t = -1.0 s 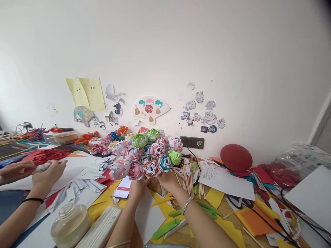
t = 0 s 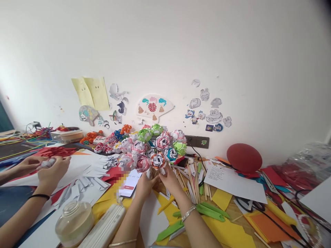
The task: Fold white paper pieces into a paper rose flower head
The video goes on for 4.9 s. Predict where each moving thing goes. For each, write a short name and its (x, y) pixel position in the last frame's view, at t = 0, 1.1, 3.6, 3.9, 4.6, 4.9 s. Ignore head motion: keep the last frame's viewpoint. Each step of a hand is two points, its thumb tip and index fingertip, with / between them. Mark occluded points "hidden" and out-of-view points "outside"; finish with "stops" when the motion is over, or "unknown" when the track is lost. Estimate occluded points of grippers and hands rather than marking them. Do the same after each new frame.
stack of folded white and yellow paper strips: hidden hidden hidden (199, 207) (217, 164) (220, 157)
second stack of folded white and yellow paper strips: hidden hidden hidden (234, 228) (224, 173) (226, 172)
left hand: (157, 175)/(151, 170) (153, 180)/(149, 175) unknown
right hand: (161, 174)/(160, 162) (170, 171)/(164, 168) unknown

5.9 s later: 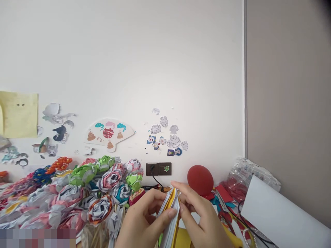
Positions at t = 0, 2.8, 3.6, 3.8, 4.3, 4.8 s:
stack of folded white and yellow paper strips: (165, 207) (138, 203) (116, 201) (123, 201) (134, 203) (143, 205)
second stack of folded white and yellow paper strips: (173, 220) hidden (176, 214) (176, 212) (182, 212) (183, 210)
left hand: (174, 207)/(172, 204) (134, 185)/(126, 173) (107, 197)/(113, 182) (110, 193)/(108, 180) (121, 183)/(113, 179) (136, 186)/(126, 177)

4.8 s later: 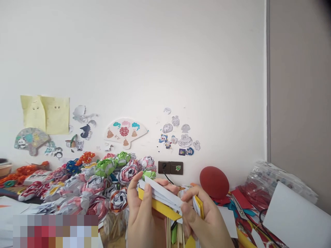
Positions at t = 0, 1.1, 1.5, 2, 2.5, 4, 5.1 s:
stack of folded white and yellow paper strips: (159, 198) (148, 203) (152, 196) (166, 186) (164, 184) (168, 188) (167, 185)
second stack of folded white and yellow paper strips: (199, 209) hidden hidden (185, 212) (183, 213) (187, 214) (199, 209)
left hand: (152, 180)/(143, 172) (141, 182)/(145, 190) (141, 181)/(150, 175) (169, 180)/(163, 180) (163, 181)/(162, 186) (169, 182)/(175, 185) (173, 182)/(176, 189)
right hand: (181, 196)/(181, 202) (161, 221)/(154, 206) (168, 219)/(157, 200) (176, 206)/(168, 189) (176, 207)/(169, 189) (173, 209)/(169, 203) (183, 199)/(178, 194)

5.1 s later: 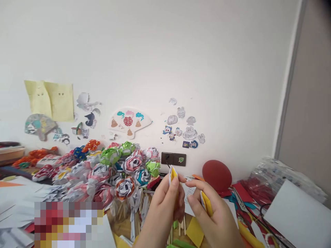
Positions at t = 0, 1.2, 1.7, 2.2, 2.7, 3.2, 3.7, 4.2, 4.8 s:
stack of folded white and yellow paper strips: (173, 177) (199, 191) (203, 187) (208, 189) (210, 188) (201, 185) (197, 185) (200, 185) (201, 185)
second stack of folded white and yellow paper strips: (206, 203) (216, 200) (221, 192) (225, 192) (230, 190) (214, 187) (215, 200) (207, 188) (208, 185)
left hand: (180, 175)/(183, 182) (205, 200)/(210, 191) (199, 198)/(202, 181) (204, 202)/(205, 182) (204, 200)/(208, 191) (205, 191)/(206, 203) (200, 188)/(201, 199) (200, 189)/(203, 193) (207, 195)/(208, 204)
right hand: (190, 192)/(184, 186) (202, 193)/(216, 209) (210, 183)/(222, 199) (214, 183)/(227, 204) (216, 181)/(227, 203) (206, 181)/(212, 200) (218, 176)/(213, 189) (205, 177)/(198, 172) (208, 176)/(202, 175)

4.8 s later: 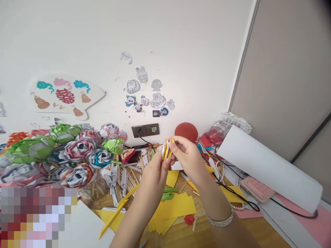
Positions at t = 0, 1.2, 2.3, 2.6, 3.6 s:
stack of folded white and yellow paper strips: (165, 151) (165, 152) (174, 155) (169, 163) (101, 189)
second stack of folded white and yellow paper strips: (170, 149) (170, 149) (177, 149) (171, 160) (128, 176)
left hand: (170, 157)/(172, 164) (173, 160)/(170, 170) (177, 164)/(178, 173) (174, 171)/(175, 177) (107, 186)/(105, 209)
right hand: (169, 141)/(164, 142) (167, 145)/(164, 142) (170, 146)/(169, 144) (166, 154)/(165, 156) (136, 181)/(123, 180)

